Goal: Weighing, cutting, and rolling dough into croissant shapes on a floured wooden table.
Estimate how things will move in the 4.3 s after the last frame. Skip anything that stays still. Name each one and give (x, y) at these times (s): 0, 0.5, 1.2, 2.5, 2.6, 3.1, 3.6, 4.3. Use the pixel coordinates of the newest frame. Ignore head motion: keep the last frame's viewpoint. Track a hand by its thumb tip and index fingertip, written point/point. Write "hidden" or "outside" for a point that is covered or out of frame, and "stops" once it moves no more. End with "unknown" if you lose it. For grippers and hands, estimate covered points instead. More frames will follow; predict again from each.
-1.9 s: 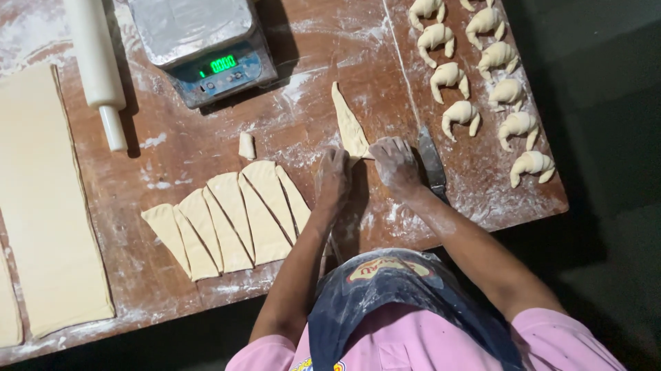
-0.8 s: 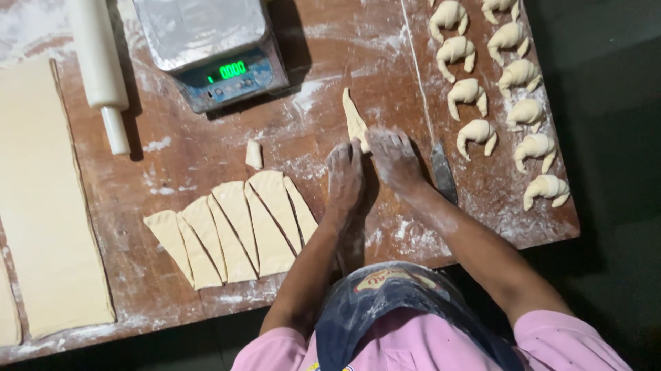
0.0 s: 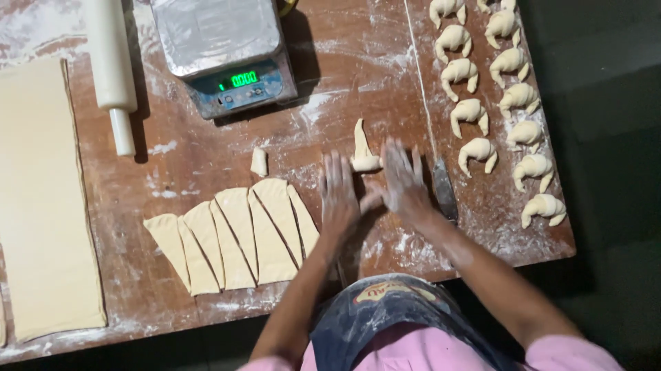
dough triangle rolled into a croissant: (365, 161) (363, 152) (360, 126) (388, 140) (423, 155) (486, 166) (466, 176) (496, 176)
black-handled knife: (445, 196) (445, 196) (445, 196) (445, 196) (445, 196) (445, 196) (445, 196) (416, 179)
left hand: (379, 192)/(341, 157) (375, 180)/(337, 149) (375, 155)/(340, 122) (383, 147)/(375, 142) (415, 166)/(411, 157) (458, 188)/(470, 169) (451, 204)/(461, 196) (302, 229)/(302, 217)
right hand: (372, 185)/(385, 146) (367, 174)/(386, 136) (370, 153)/(380, 116) (393, 148)/(391, 132) (423, 163)/(424, 146) (486, 185)/(495, 155) (475, 192)/(487, 176) (413, 215)/(420, 196)

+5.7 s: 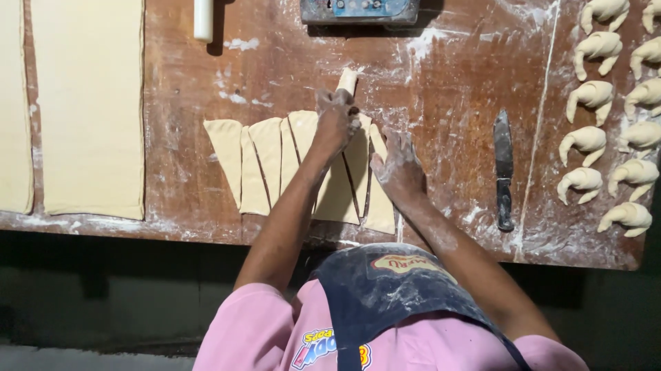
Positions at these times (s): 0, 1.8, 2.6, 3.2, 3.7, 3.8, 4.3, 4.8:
flat dough triangle: (357, 160) hidden outside outside outside outside outside outside
small dough scrap: (347, 82) (347, 82) (383, 74) hidden hidden hidden hidden outside
narrow dough strip: (379, 185) (395, 174) stops
right hand: (373, 157)/(388, 129) outside (390, 83)/(382, 60) outside outside outside outside (469, 114)/(463, 104)

